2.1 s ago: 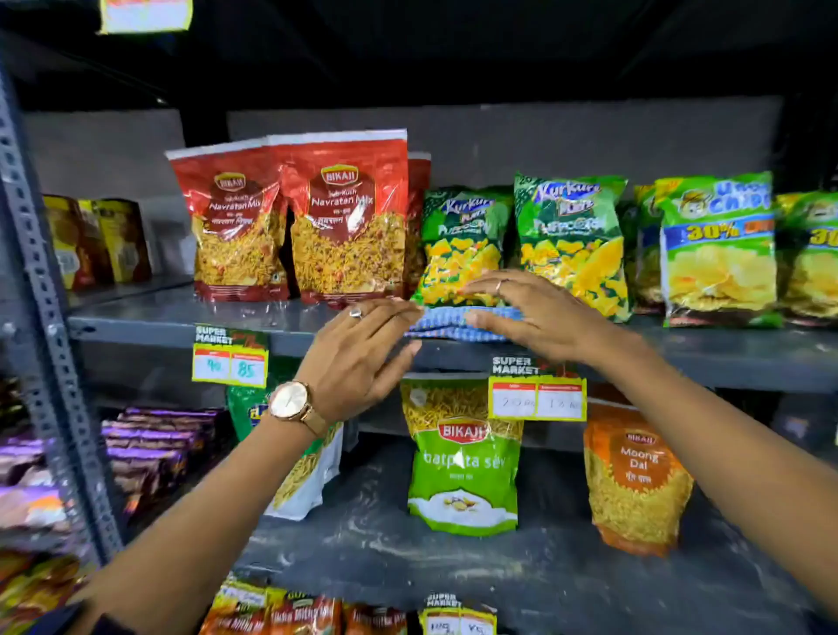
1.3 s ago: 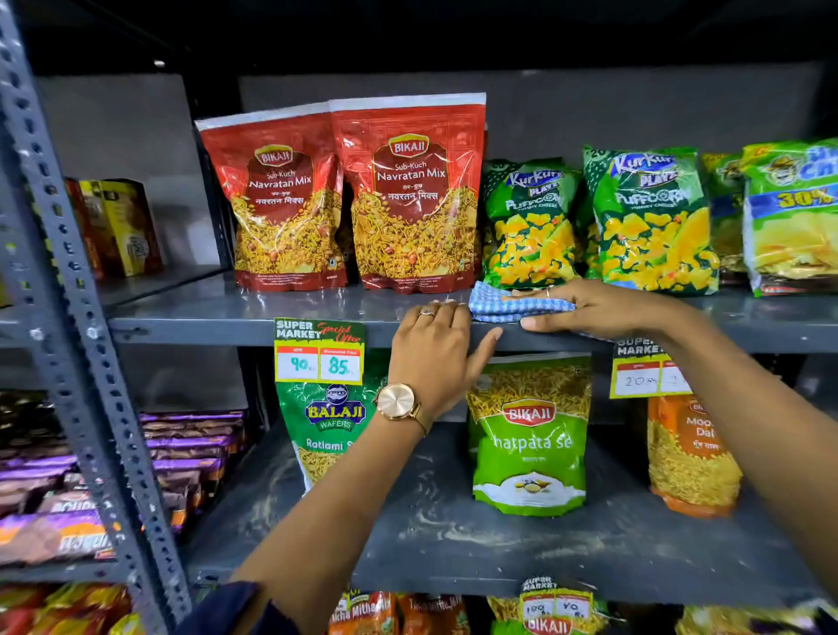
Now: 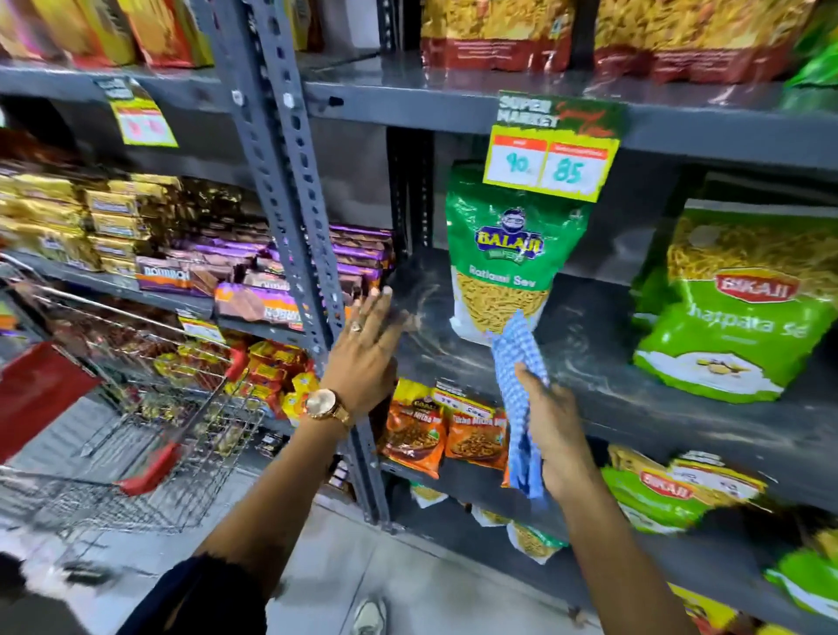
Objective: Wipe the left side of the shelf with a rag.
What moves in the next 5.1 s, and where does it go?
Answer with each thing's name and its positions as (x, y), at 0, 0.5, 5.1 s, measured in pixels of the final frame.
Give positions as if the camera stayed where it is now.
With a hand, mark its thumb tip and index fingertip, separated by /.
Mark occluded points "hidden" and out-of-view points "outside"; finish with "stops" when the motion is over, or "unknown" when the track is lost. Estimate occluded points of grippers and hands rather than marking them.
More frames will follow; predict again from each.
blue and white checkered rag: (520, 399) (416, 295) (425, 308)
left hand: (387, 358)/(399, 315) (361, 261)/(339, 216) (357, 257)/(323, 218)
right hand: (512, 358)/(499, 380) (418, 282)/(423, 286) (405, 286)/(412, 275)

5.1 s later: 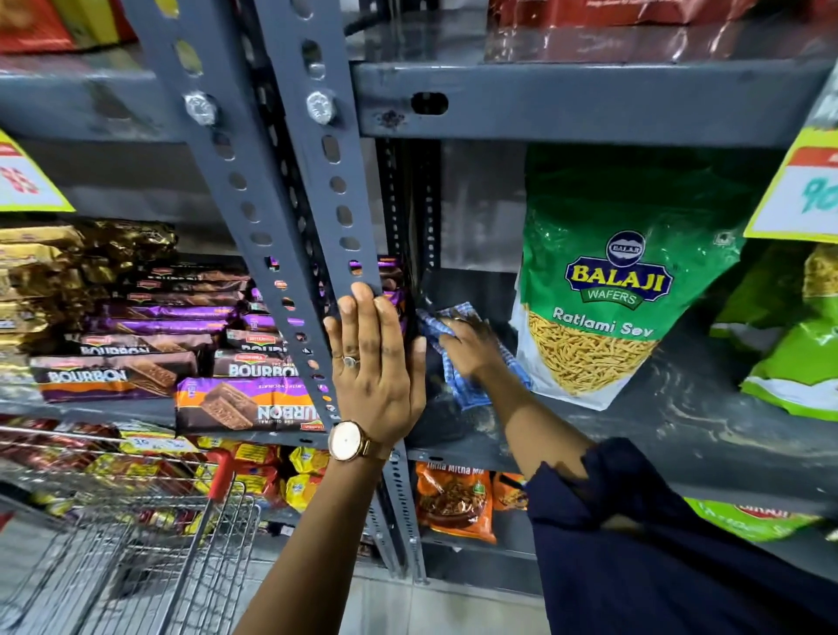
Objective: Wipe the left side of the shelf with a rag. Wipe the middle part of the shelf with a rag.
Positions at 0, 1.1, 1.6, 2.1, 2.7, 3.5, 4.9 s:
blue and white checkered rag: (469, 357) (492, 413) (501, 439) (531, 415) (497, 422) (675, 460) (708, 459)
left hand: (414, 336)/(370, 297) (418, 330)/(376, 292) (417, 331)/(374, 294) (414, 332)/(373, 293) (423, 334)/(370, 290) (461, 354)/(407, 318) (605, 375)/(548, 323)
right hand: (440, 334)/(440, 315) (436, 416)/(421, 403) (454, 437)/(454, 430) (492, 385)/(496, 396) (462, 446)/(454, 430) (634, 481)/(615, 477) (689, 480)/(638, 464)

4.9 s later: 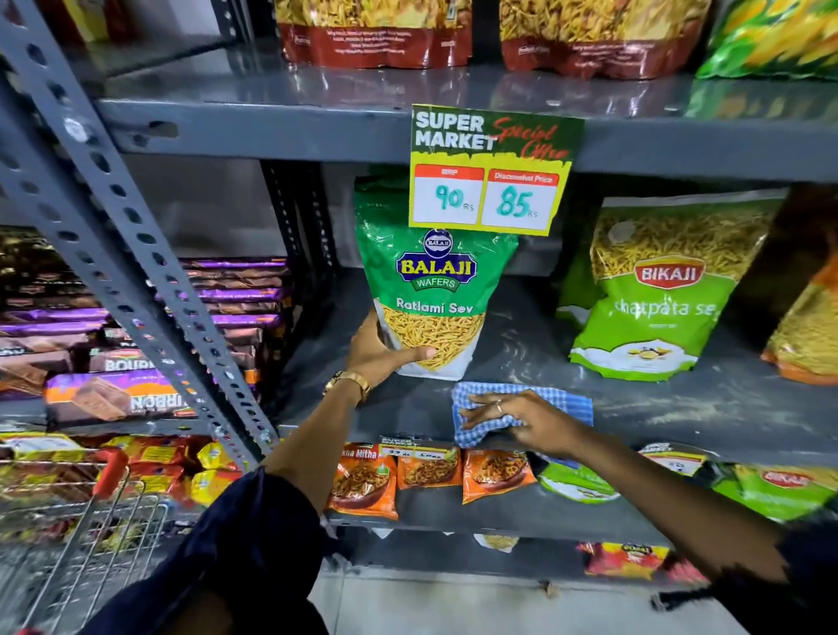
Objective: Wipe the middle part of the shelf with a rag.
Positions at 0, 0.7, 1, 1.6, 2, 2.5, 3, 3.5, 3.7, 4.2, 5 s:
blue and white checkered rag: (520, 414) (552, 424) (551, 363) (518, 330) (518, 310) (525, 356) (545, 370) (538, 386) (540, 406) (555, 459) (589, 406)
left hand: (436, 349)/(401, 310) (426, 405)/(415, 387) (460, 400)/(456, 396) (392, 372)/(371, 366) (395, 371)/(371, 362) (394, 374)/(371, 359) (392, 374)/(371, 360) (393, 374)/(371, 358) (391, 373)/(371, 358) (389, 374)/(374, 360) (495, 433)/(487, 407)
right hand: (507, 433)/(467, 423) (521, 418)/(504, 405) (535, 337)/(535, 317) (509, 315)/(508, 315) (497, 303)/(503, 289) (509, 346)/(491, 322) (544, 352)/(536, 334) (517, 380)/(494, 358) (521, 402)/(489, 380) (532, 449)/(507, 435) (611, 408)/(554, 419)

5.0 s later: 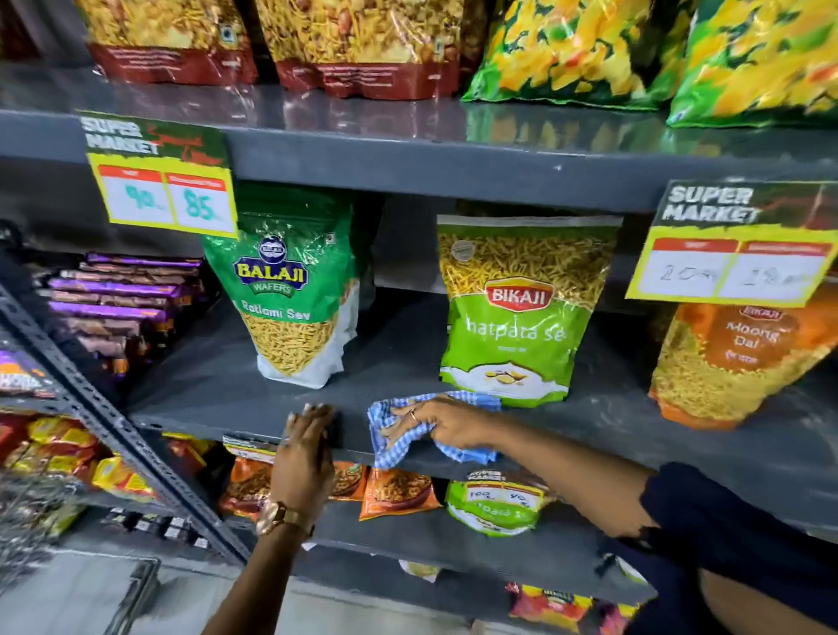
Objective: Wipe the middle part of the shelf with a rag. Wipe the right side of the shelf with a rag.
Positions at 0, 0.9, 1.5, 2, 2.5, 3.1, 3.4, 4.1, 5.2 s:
blue and white checkered rag: (429, 426) (529, 432) (513, 431) (623, 459) (611, 465) (634, 427) (616, 385) (607, 381) (629, 482)
left hand: (321, 442)/(332, 417) (339, 448)/(338, 417) (340, 450)/(337, 416) (341, 445)/(340, 417) (476, 442)/(481, 429) (464, 412)/(442, 404) (464, 405)/(439, 398) (465, 405)/(439, 392) (467, 404)/(441, 388)
right hand: (450, 429)/(392, 435) (526, 412)/(484, 401) (509, 430)/(464, 412) (594, 435)/(569, 422) (610, 467)/(543, 452) (623, 398)/(616, 382) (614, 365)/(615, 349) (581, 347)/(578, 334) (614, 450)/(584, 414)

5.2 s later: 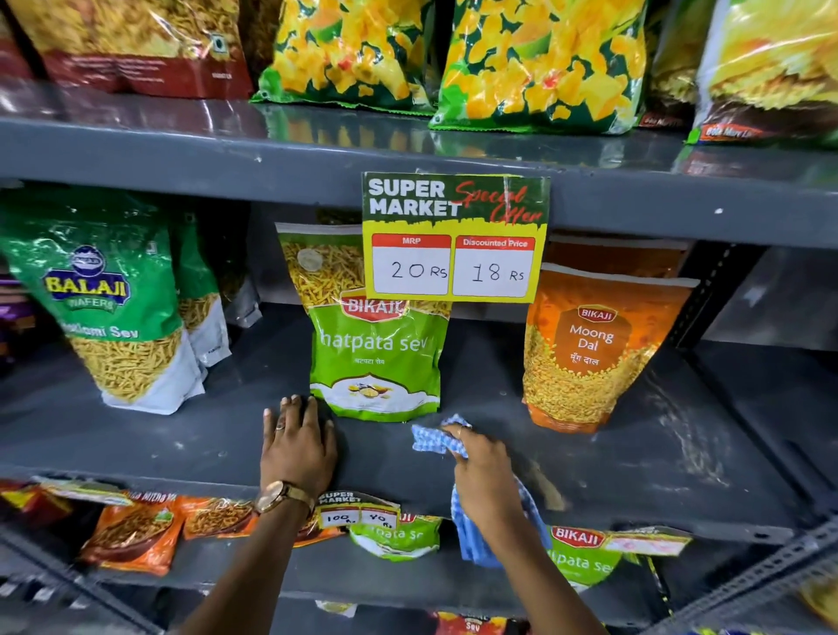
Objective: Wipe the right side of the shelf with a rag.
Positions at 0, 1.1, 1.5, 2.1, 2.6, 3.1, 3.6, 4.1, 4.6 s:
blue and white checkered rag: (482, 491) (460, 454) (447, 466) (443, 454) (519, 415) (515, 487) (518, 513) (621, 512) (510, 497)
right hand: (468, 459)/(443, 423) (436, 418)/(410, 393) (419, 435)/(402, 416) (418, 457)/(384, 433) (499, 392)/(487, 377) (512, 443)/(487, 410) (509, 483)/(476, 449) (586, 484)/(591, 463) (471, 501)/(469, 473)

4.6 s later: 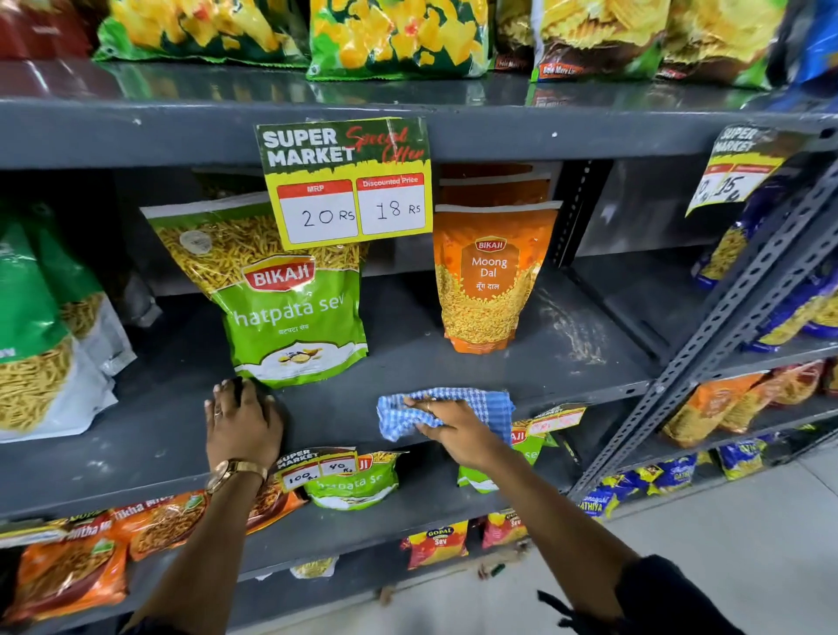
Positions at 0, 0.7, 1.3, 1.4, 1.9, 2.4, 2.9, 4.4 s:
blue and white checkered rag: (448, 414) (396, 394) (566, 357) (525, 346) (589, 370) (603, 335) (555, 295) (553, 293)
left hand: (265, 402)/(246, 389) (246, 409)/(253, 387) (427, 374)/(425, 356) (438, 372)/(436, 354) (435, 373)/(430, 361) (432, 367)/(430, 358) (463, 358)/(424, 349) (464, 354)/(425, 346)
right hand: (416, 426)/(410, 405) (406, 409)/(358, 415) (571, 358)/(540, 342) (536, 360)/(493, 346) (582, 364)/(546, 356) (582, 321)/(587, 312) (524, 286)/(519, 272) (531, 273)/(535, 277)

